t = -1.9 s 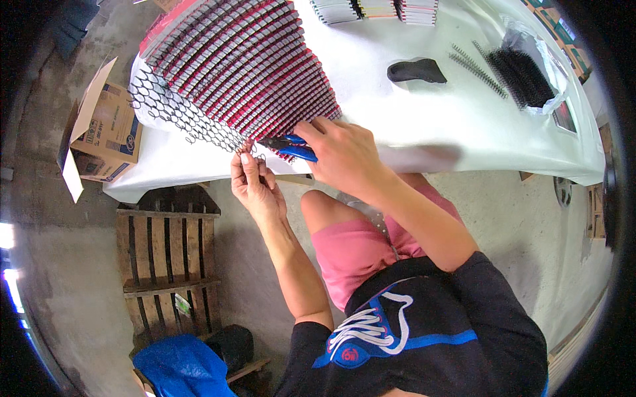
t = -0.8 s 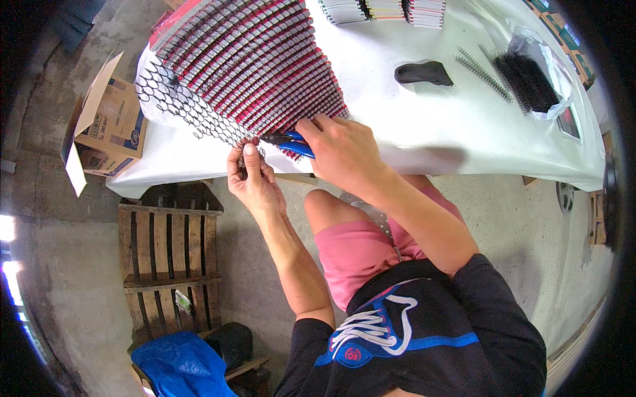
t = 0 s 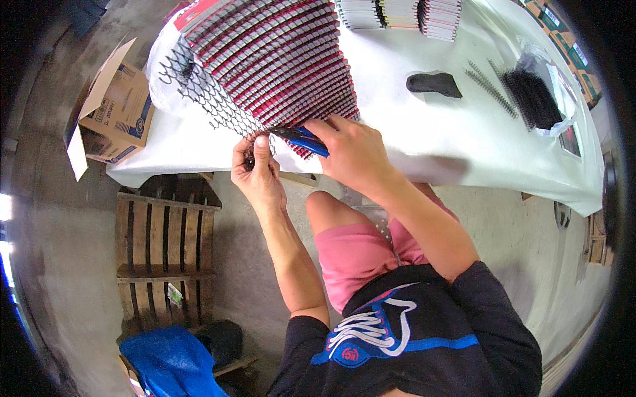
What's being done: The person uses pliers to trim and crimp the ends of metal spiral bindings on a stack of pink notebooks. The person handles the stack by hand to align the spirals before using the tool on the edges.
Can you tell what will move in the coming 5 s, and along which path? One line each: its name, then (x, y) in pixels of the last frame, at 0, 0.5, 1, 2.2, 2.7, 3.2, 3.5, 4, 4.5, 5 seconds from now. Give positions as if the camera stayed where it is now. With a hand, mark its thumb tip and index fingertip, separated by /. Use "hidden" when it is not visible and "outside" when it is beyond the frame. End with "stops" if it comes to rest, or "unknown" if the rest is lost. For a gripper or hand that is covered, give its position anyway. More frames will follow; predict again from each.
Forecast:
blue-handled pliers: (300, 138) (302, 131) (304, 136) (403, 149) (314, 133) (298, 132) (295, 132) (299, 126) (297, 128) (283, 122)
left hand: (258, 137)/(255, 134) (261, 136)/(254, 126) (266, 139)/(262, 131) (159, 90)/(178, 74) (251, 116)/(252, 114) (248, 119)/(249, 116) (251, 121)/(249, 116) (253, 129)/(247, 117) (253, 129)/(239, 115) (247, 130)/(242, 117)
right hand: (320, 146)/(310, 126) (317, 146)/(317, 118) (321, 147)/(316, 125) (396, 155)/(401, 130) (328, 152)/(315, 113) (311, 147)/(303, 112) (300, 145)/(306, 119) (307, 138)/(315, 108) (312, 144)/(311, 117) (303, 131)/(301, 106)

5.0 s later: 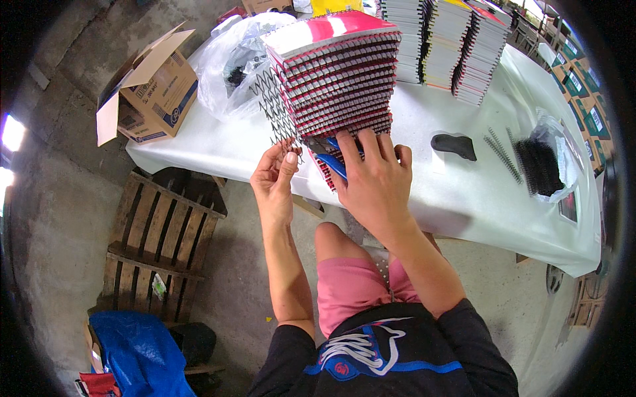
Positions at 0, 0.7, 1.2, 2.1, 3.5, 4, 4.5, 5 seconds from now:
blue-handled pliers: (327, 154) (343, 153) (335, 152) (335, 148) (426, 201) (422, 196) (424, 193) (432, 185)
bunch of black spiral wire offcuts: (292, 151) (293, 167) (268, 149) (269, 156) hidden hidden hidden hidden
left hand: (293, 152)/(288, 139) (269, 161)/(288, 147) (282, 127)/(284, 129) (282, 134)/(286, 128) (176, 45)/(169, 29) unknown
right hand: (341, 166)/(347, 144) (344, 167)/(352, 137) (341, 165)/(347, 137) (338, 162)/(347, 132) (421, 205)/(432, 188) (420, 203)/(431, 184) (423, 201)/(431, 184) (431, 192)/(437, 175)

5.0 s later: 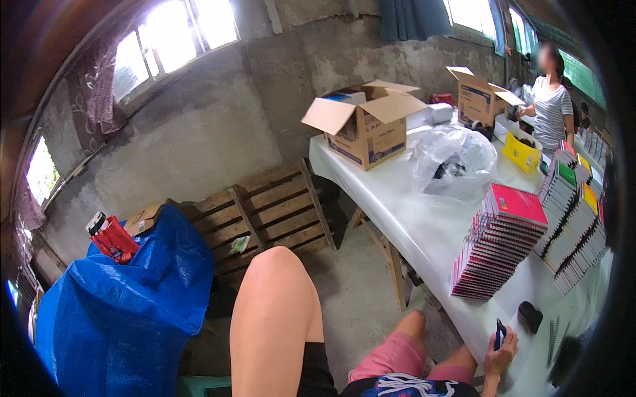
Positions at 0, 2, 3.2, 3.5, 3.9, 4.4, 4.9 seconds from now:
blue-handled pliers: (500, 333) (483, 335) hidden hidden hidden hidden (475, 325)
right hand: (496, 338)/(507, 329) (484, 343)/(498, 332) (439, 315)/(443, 303) (423, 317)/(425, 305) (419, 320)/(418, 306) (443, 323)/(443, 309) (469, 328)/(480, 310)

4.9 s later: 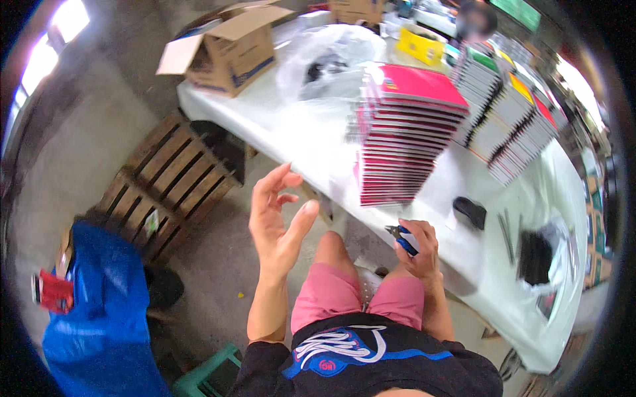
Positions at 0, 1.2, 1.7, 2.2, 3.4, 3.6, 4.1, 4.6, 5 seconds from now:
blue-handled pliers: (402, 238) (377, 169) (388, 173) (382, 171) (380, 163) (380, 163) (373, 159) (435, 204) (460, 239)
bunch of black spiral wire offcuts: hidden hidden hidden hidden hidden hidden hidden (310, 150) (292, 145)
left hand: (313, 208)/(280, 165) (352, 134)/(350, 126) (347, 138)/(348, 134) (347, 140)/(348, 135) (344, 138)/(345, 127) (343, 137)/(346, 128) (338, 134)/(343, 127) (305, 131)/(306, 133) (293, 127)/(288, 135)
right hand: (397, 243)/(403, 221) (373, 181)/(393, 163) (381, 182)/(405, 163) (373, 179)/(399, 164) (371, 171)/(396, 162) (369, 170)/(395, 163) (368, 172)/(390, 157) (422, 208)/(444, 195) (450, 244)/(467, 238)

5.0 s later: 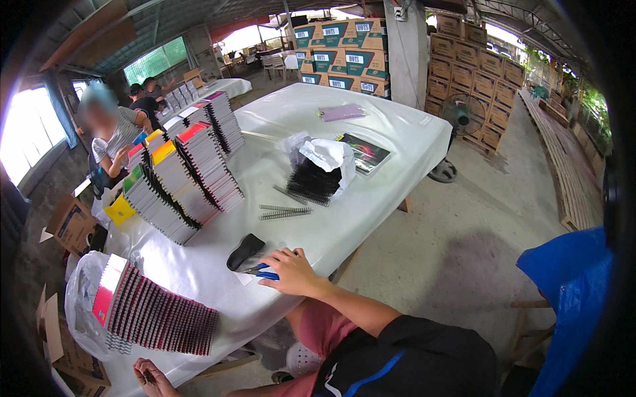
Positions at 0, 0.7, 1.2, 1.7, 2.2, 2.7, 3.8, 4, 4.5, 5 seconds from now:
blue-handled pliers: (260, 272) (266, 273) (274, 267) (275, 265) (283, 267) (275, 272) (272, 271) (270, 271) (264, 269) (257, 282)
bunch of black spiral wire offcuts: (148, 376) (151, 359) hidden hidden hidden hidden hidden hidden hidden hidden
left hand: (134, 369)/(140, 375) (135, 357)/(137, 354) (88, 287)/(87, 286) unknown
right hand: (261, 284)/(262, 263) (265, 283)/(262, 265) (271, 276)/(276, 259) (269, 271)/(286, 260) (275, 273)/(292, 263) (269, 279)/(283, 266) (267, 277)/(279, 264) (264, 277)/(277, 264) (257, 276)/(266, 259) (249, 293)/(253, 273)

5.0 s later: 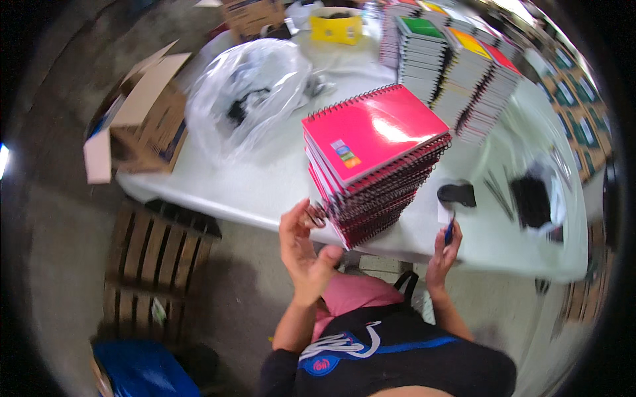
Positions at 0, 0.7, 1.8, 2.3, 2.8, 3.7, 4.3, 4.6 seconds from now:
blue-handled pliers: (449, 230) (399, 235) (362, 222) (377, 217) (359, 221) (367, 213) (363, 214) (369, 209)
left hand: (338, 249)/(297, 202) (315, 199)/(311, 183) (311, 202)/(301, 181) (310, 209)/(301, 187) (312, 212)/(303, 190) (298, 196)/(309, 181) (310, 192)/(307, 173) (310, 195)/(311, 174)
right hand: (437, 234)/(450, 219) (395, 243)/(405, 209) (356, 233)/(370, 206) (382, 230)/(395, 198) (356, 232)/(374, 207) (365, 225)/(384, 193) (367, 229)/(382, 200) (372, 221)/(393, 188)

